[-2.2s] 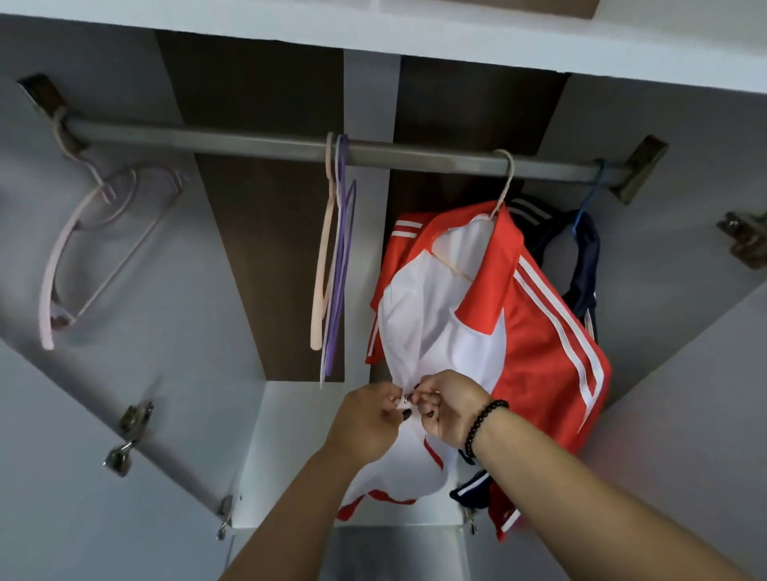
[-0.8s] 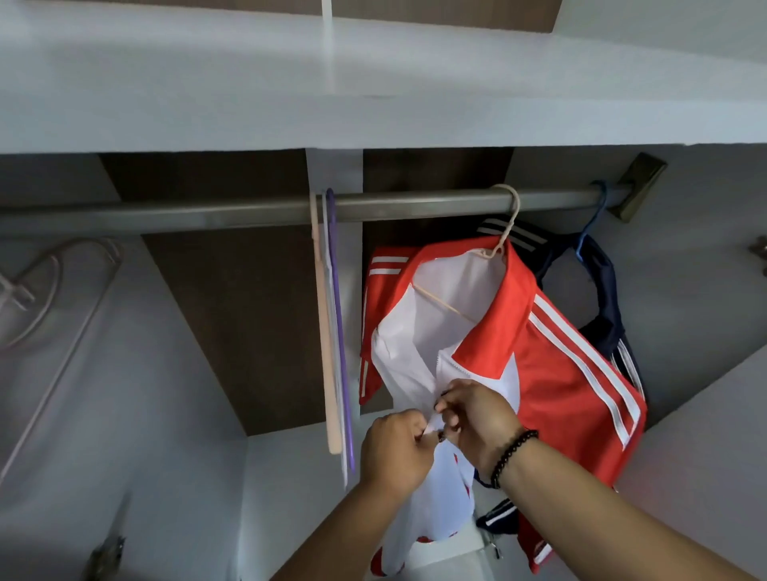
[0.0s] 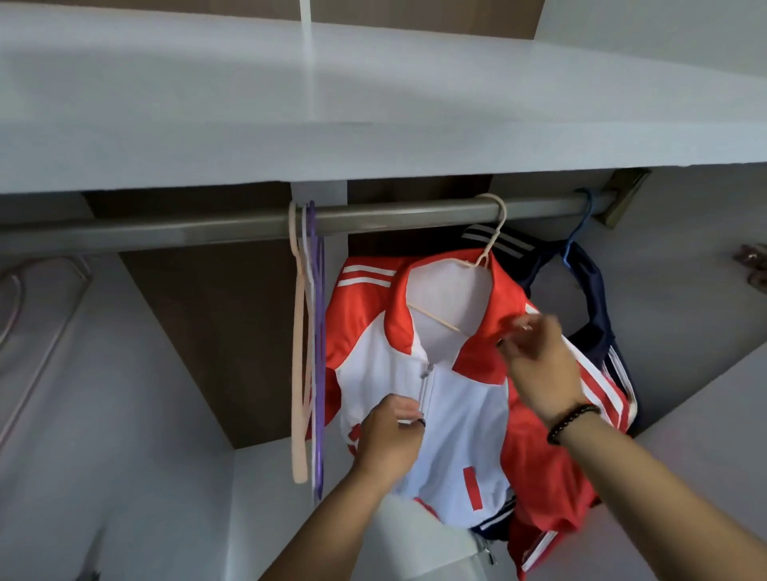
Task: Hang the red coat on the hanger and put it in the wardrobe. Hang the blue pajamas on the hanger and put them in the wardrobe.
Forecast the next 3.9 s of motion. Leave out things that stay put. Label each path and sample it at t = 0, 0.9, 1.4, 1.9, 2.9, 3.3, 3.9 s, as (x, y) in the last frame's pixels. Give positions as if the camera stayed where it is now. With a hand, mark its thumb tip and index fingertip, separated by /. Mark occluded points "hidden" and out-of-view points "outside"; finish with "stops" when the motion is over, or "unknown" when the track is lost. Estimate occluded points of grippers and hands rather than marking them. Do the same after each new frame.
red and white jacket: (467, 401) (538, 409) (575, 450) (593, 518) outside outside hidden
peach plastic hanger: (483, 259) (551, 246) (562, 243) (562, 245) (562, 245) hidden hidden
left hand: (414, 422)/(421, 409) (459, 434)/(462, 426) (510, 474)/(515, 463) (521, 572)/(528, 549) unknown
right hand: (505, 346)/(512, 329) (577, 321)/(586, 344) (594, 409)/(592, 410) outside/(602, 524) unknown

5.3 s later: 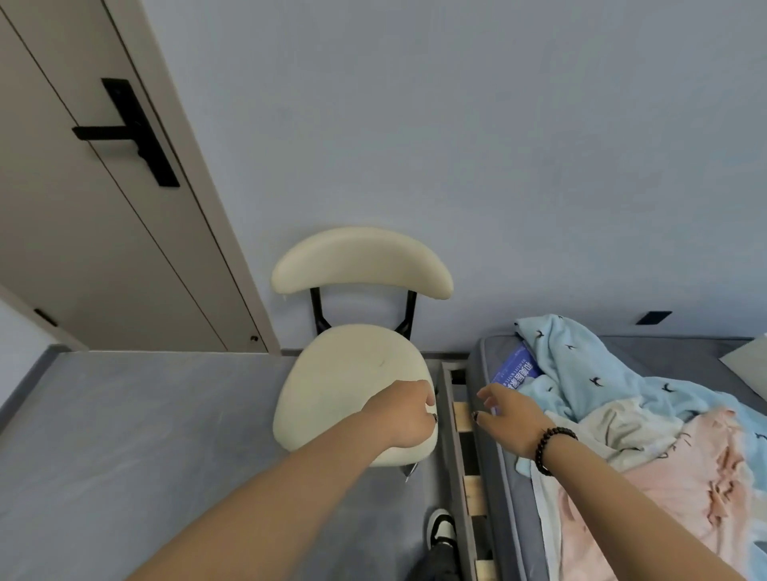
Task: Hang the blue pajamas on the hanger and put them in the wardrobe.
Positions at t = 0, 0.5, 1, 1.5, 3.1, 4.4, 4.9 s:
light blue pajama pants: (587, 365) (587, 365) (586, 355) (595, 360) (504, 336) (163, 441) outside
left hand: (430, 410)/(433, 398) (492, 331)/(493, 331) (513, 344)/(514, 348) (531, 348)/(532, 350) (468, 265)/(473, 273) (24, 435)/(79, 422) outside
right hand: (477, 410)/(477, 394) (533, 349)/(530, 345) (564, 385)/(569, 357) (584, 377)/(587, 374) (533, 326)/(529, 311) (116, 213)/(165, 246) outside

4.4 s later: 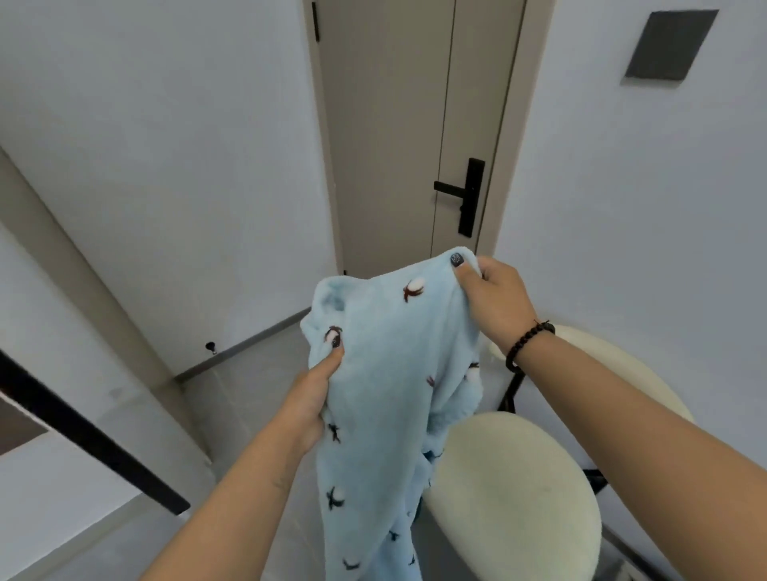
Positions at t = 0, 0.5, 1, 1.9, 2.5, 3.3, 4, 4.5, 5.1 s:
light blue pajama pants: (383, 395) (278, 418) (345, 400) (535, 377) (481, 495) (436, 470) stops
left hand: (350, 342)/(361, 352) (176, 394)/(140, 386) (281, 409)/(289, 385) (588, 280)/(624, 250) (485, 439)/(483, 427) outside outside outside outside
right hand: (459, 256)/(470, 287) (256, 251)/(271, 275) (328, 247)/(331, 273) (633, 274)/(641, 255) (544, 467)/(532, 448) outside outside outside outside

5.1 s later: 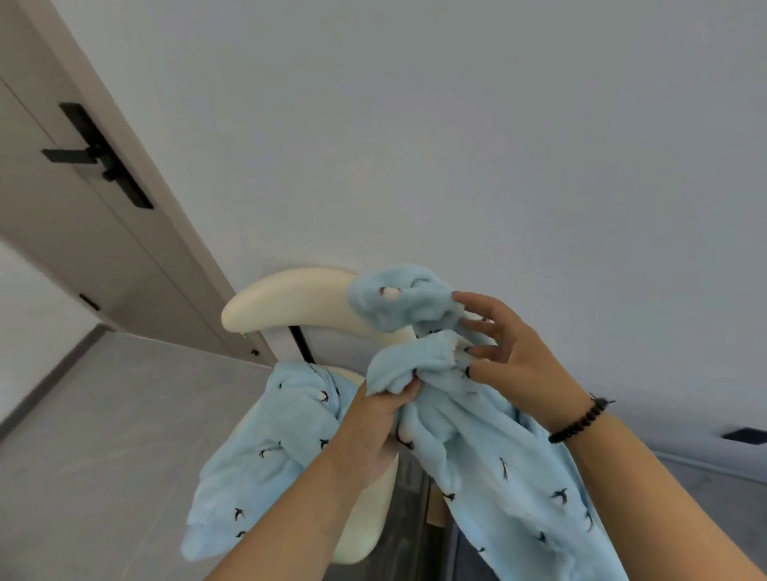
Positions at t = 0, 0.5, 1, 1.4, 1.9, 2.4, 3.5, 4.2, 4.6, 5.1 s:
light blue pajama top: (479, 431) (369, 466) hidden hidden hidden hidden hidden hidden hidden hidden
left hand: (425, 381)/(430, 367) (285, 368)/(300, 350) outside unknown
right hand: (469, 366)/(451, 302) (394, 375)/(380, 370) unknown

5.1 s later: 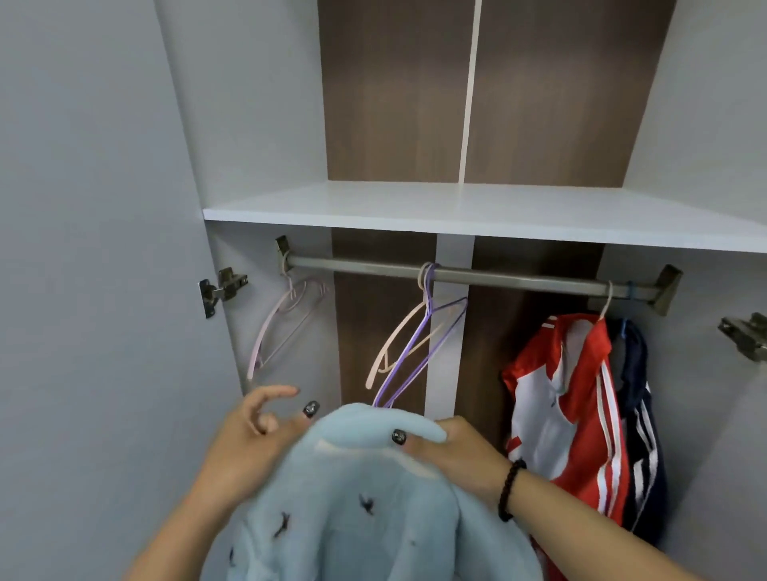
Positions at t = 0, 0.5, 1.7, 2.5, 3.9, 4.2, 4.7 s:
light blue pajama top: (372, 503) (364, 419) (387, 411) (456, 509) (462, 499) (445, 474) (397, 440)
purple plastic hanger: (422, 341) (422, 341) (480, 336) (508, 451) (489, 456) (473, 385) (479, 355)
left hand: (313, 414)/(302, 392) (330, 378)/(327, 395) (396, 369)/(405, 379) (416, 392)/(412, 397) (479, 420)/(469, 425) (445, 354)/(431, 368) (441, 323)/(421, 341)
right hand: (394, 438)/(400, 457) (373, 365)/(402, 392) (487, 378)/(471, 375) (593, 498)/(590, 521) (566, 469)/(568, 485) (567, 459)/(568, 465) (425, 473)/(449, 446)

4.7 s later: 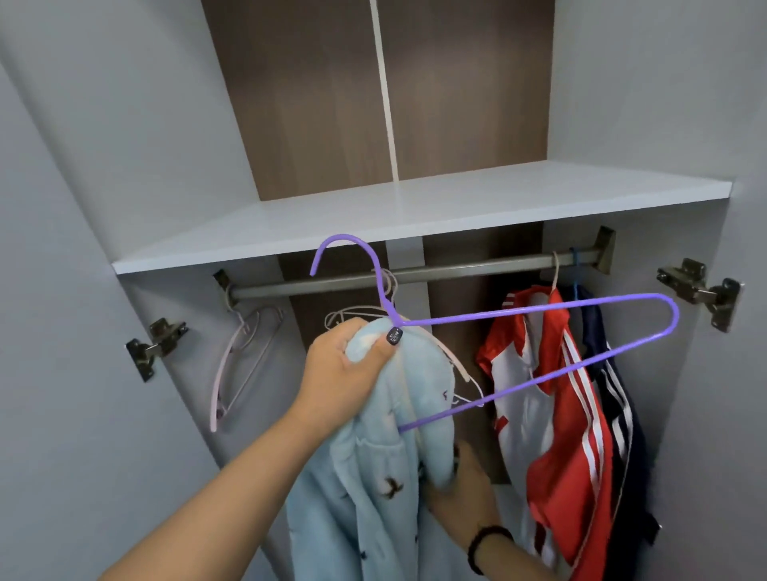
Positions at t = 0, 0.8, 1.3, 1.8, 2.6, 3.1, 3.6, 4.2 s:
light blue pajama top: (378, 461) (374, 485) (420, 491) (458, 492) (534, 521) (624, 572) (630, 511) (530, 400)
purple plastic hanger: (443, 353) (325, 419) (390, 427) (410, 387) (487, 411) (605, 440) (617, 413) (520, 296)
left hand: (395, 333)/(379, 356) (294, 401)/(275, 418) (362, 409)/(351, 424) (404, 396)/(384, 417) (475, 409)/(462, 421) (588, 462)/(587, 455) (589, 434)/(599, 402) (487, 324)/(484, 331)
right hand: (416, 484)/(435, 449) (510, 379)/(507, 379) (490, 377)/(494, 369) (419, 388)/(428, 382) (530, 420)/(516, 390) (643, 494)/(641, 493) (648, 464)/(644, 457) (533, 323)/(538, 327)

